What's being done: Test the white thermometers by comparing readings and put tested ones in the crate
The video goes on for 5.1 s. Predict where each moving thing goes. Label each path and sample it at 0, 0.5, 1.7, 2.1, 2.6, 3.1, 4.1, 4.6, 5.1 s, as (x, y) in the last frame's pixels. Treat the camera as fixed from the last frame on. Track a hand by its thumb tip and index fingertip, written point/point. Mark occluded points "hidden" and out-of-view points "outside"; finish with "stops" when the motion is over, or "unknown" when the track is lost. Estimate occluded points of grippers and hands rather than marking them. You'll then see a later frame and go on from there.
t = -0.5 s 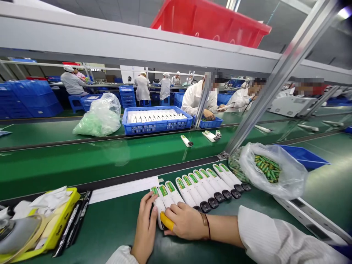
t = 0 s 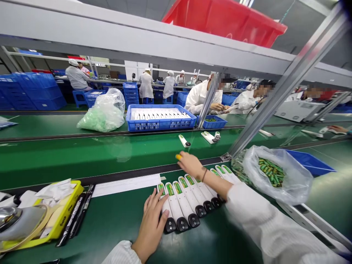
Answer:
white thermometer: (184, 141) (177, 142) hidden hidden hidden (148, 192) (110, 237) (101, 242) outside
bunch of white thermometers: (210, 137) (210, 137) (195, 138) (190, 137) (185, 138) (174, 140) (141, 211) (145, 198) (145, 198)
white thermometer: hidden hidden hidden hidden hidden hidden hidden (128, 219) (152, 232)
left hand: (166, 209)/(170, 196) (160, 203)/(161, 189) unknown
right hand: (179, 163)/(179, 161) (177, 146)/(178, 145) (195, 146)/(196, 139) (189, 143)/(192, 140) (183, 144)/(187, 141) (173, 146)/(179, 143) (136, 242)/(136, 219) (127, 236)/(129, 200) (150, 225)/(147, 228)

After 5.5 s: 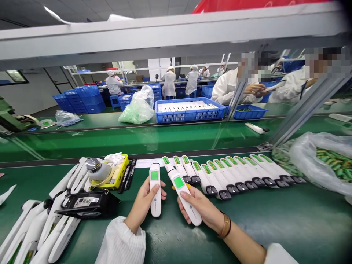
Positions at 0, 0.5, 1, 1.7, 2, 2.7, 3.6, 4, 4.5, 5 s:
white thermometer: (155, 190) (152, 196) (163, 191) (166, 193) (163, 192) (157, 192) (163, 195) (164, 194) (166, 195) (166, 195)
white thermometer: (185, 197) (185, 198) (181, 193) (182, 191) (180, 189) (170, 191) (175, 193) (177, 192) (179, 194) (179, 195)
left hand: (162, 183)/(162, 181) (158, 182)/(150, 171) (169, 196)/(153, 171) (167, 196)/(156, 173) (165, 194)/(154, 171) (169, 196)/(148, 172) (173, 200)/(155, 173) (172, 198)/(154, 173) (168, 197)/(158, 173) (167, 197)/(159, 173)
right hand: (180, 190)/(180, 194) (180, 186)/(180, 197) (178, 198)/(178, 205) (180, 196)/(179, 197) (180, 196)/(174, 189) (168, 207)/(168, 212) (162, 216)/(165, 220) (163, 216)/(165, 217) (166, 217)/(168, 220) (166, 217)/(167, 218)

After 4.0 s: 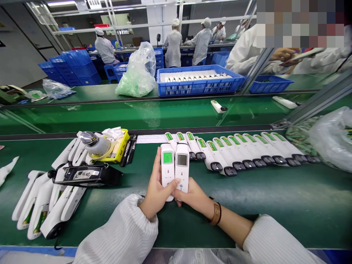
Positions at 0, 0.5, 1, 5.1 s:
right hand: (167, 190)/(168, 189) (171, 191)/(172, 192) (170, 192)/(170, 191) outside

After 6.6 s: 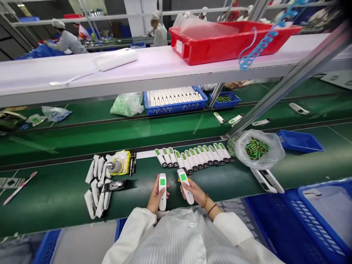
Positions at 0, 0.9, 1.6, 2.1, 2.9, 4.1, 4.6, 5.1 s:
white thermometer: (162, 191) (165, 192) (166, 196) (160, 189) (160, 190) (163, 184) (168, 185) (158, 165)
white thermometer: (185, 186) (184, 199) (190, 226) (184, 225) (177, 212) (181, 201) (184, 195) (178, 170)
left hand: (166, 186)/(158, 176) (170, 197)/(154, 173) (169, 208)/(152, 175) (169, 204)/(144, 176) (174, 200)/(145, 174) (177, 195)/(150, 171) (171, 190)/(155, 168) unknown
right hand: (182, 182)/(182, 183) (180, 194)/(174, 183) (185, 203)/(178, 194) (183, 206)/(175, 203) (175, 209)/(173, 211) (168, 218)/(175, 214) (173, 208)/(172, 207) (174, 184)/(175, 189)

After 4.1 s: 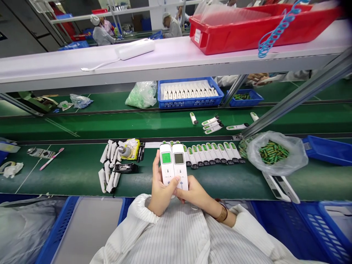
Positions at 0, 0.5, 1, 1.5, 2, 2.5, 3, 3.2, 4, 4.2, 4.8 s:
white thermometer: (167, 166) (171, 169) (166, 155) (162, 144) (161, 135) (149, 123) (104, 123) stops
white thermometer: (180, 167) (184, 166) (183, 160) (176, 126) (112, 122) stops
white thermometer: (194, 118) (194, 118) (194, 118) (194, 118) (194, 118) (194, 118) (163, 97) (160, 114) (154, 155) stops
bunch of three white thermometers: (212, 125) (212, 125) (212, 125) (212, 125) (212, 125) (174, 105) (186, 95) (200, 101) (185, 127) (177, 142) (104, 192)
left hand: (179, 175)/(156, 152) (173, 170)/(161, 150) unknown
right hand: (168, 193)/(175, 193) (173, 185)/(173, 187) (177, 167)/(177, 173) (176, 133)/(179, 135) (172, 129)/(173, 129) (186, 119)/(189, 120) (184, 113)/(182, 120) (192, 111)/(190, 120) unknown

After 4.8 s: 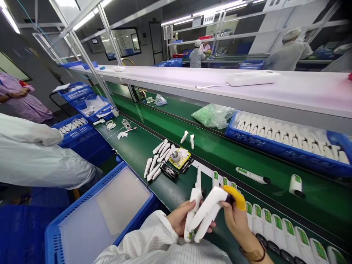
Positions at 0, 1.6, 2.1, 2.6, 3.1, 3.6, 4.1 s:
bunch of three white thermometers: (202, 211) (152, 140) stops
white thermometer: (252, 175) (252, 175) (222, 174) (237, 187) (242, 210) (288, 263) (305, 229)
white thermometer: (296, 186) (296, 186) (296, 186) (296, 186) (242, 158) (252, 158) (254, 178)
left hand: (194, 199)/(209, 206) (153, 141)/(151, 141) (150, 140)/(148, 141) (171, 129)/(169, 125) (246, 165)/(246, 159) (262, 157)/(258, 156) (266, 185)/(264, 171)

